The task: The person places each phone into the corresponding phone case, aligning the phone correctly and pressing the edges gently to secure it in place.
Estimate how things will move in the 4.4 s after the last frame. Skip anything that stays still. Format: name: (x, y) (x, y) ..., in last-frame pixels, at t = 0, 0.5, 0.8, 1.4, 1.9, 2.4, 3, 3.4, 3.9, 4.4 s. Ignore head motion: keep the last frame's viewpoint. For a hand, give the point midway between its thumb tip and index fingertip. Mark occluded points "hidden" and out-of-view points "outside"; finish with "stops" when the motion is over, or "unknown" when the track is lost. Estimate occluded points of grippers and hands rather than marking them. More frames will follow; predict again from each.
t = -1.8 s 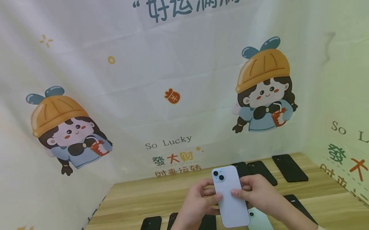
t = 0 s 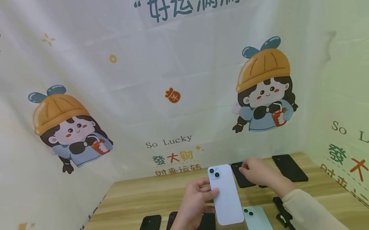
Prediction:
pale blue phone: (226, 194) (224, 193) (222, 192) (220, 192) (217, 189) (213, 185) (218, 183) (220, 186) (226, 193) (229, 193)
black phone case: (242, 176) (241, 178) (240, 179) (239, 181) (238, 181) (227, 174) (218, 183) (219, 186) (226, 193) (227, 192)
left hand: (212, 179) (210, 179) (209, 178) (207, 178) (204, 177) (200, 173) (205, 170) (206, 173) (213, 176) (215, 176)

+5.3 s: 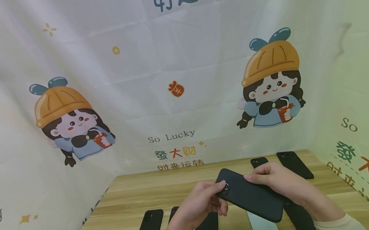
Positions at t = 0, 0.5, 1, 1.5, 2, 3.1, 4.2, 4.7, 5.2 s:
pale blue phone: (250, 195) (226, 166) (228, 166) (224, 167) (225, 170) (229, 216) (230, 161) (226, 162) (227, 164)
black phone case: (250, 195) (226, 166) (228, 166) (224, 167) (225, 170) (229, 216) (230, 161) (226, 162) (227, 164)
left hand: (220, 183) (205, 167) (205, 168) (200, 166) (199, 165) (215, 190) (206, 168) (201, 169) (201, 170)
right hand: (236, 175) (237, 169) (240, 168) (237, 173) (235, 175) (226, 191) (236, 158) (236, 164) (238, 164)

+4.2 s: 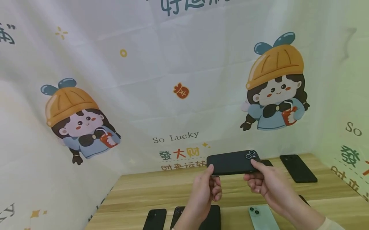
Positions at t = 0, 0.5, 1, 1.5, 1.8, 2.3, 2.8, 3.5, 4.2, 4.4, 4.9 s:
pale blue phone: (234, 162) (230, 163) (231, 165) (230, 164) (231, 172) (233, 193) (236, 198) (235, 219) (238, 221) stops
black phone case: (234, 162) (230, 163) (231, 165) (230, 164) (231, 172) (233, 193) (236, 198) (235, 219) (238, 221) stops
left hand: (210, 169) (205, 170) (204, 170) (205, 173) (205, 168) (225, 180) (216, 177) (214, 178) (218, 180) stops
right hand: (239, 160) (240, 165) (241, 166) (243, 166) (249, 166) (243, 169) (234, 191) (233, 214) (241, 215) (245, 211) unknown

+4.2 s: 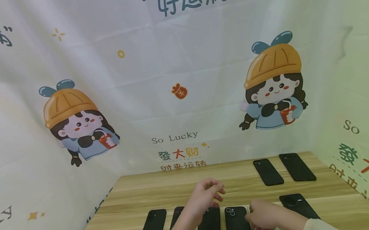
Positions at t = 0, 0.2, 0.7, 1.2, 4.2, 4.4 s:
mint green phone: hidden (257, 222) (259, 219) (262, 216) (233, 184) (233, 184)
left hand: (217, 180) (217, 180) (217, 180) (219, 183) (217, 172) (217, 173)

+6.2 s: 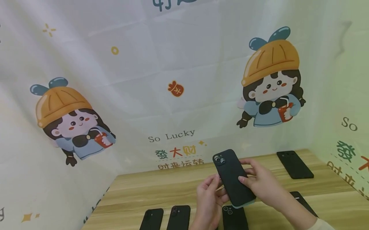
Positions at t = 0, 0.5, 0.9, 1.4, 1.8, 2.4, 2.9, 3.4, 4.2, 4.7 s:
mint green phone: (234, 181) (234, 181) (237, 181) (238, 182) (238, 184) (238, 185) (234, 182) (235, 180) (218, 167) (231, 159)
black phone case: (234, 178) (234, 180) (237, 181) (238, 182) (238, 184) (238, 184) (234, 182) (235, 179) (218, 167) (231, 159)
left hand: (216, 169) (220, 172) (222, 172) (220, 172) (220, 171) (225, 178) (222, 176) (222, 177) (222, 170) (205, 168)
right hand: (230, 166) (230, 166) (233, 174) (233, 174) (238, 181) (234, 173) (229, 171) (227, 167) (231, 172) (245, 163)

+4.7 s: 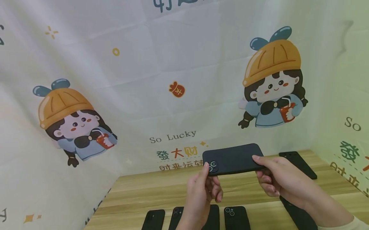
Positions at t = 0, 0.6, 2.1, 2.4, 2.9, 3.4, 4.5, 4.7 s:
mint green phone: (233, 160) (231, 163) (232, 163) (227, 173) (233, 211) (230, 194) (226, 163) (226, 162)
black phone case: (233, 160) (231, 163) (232, 163) (227, 173) (233, 211) (230, 194) (226, 163) (226, 162)
left hand: (206, 168) (204, 170) (201, 172) (192, 176) (203, 195) (211, 170) (200, 172) (199, 170)
right hand: (247, 164) (253, 165) (252, 165) (249, 178) (230, 189) (236, 170) (237, 166) (237, 165)

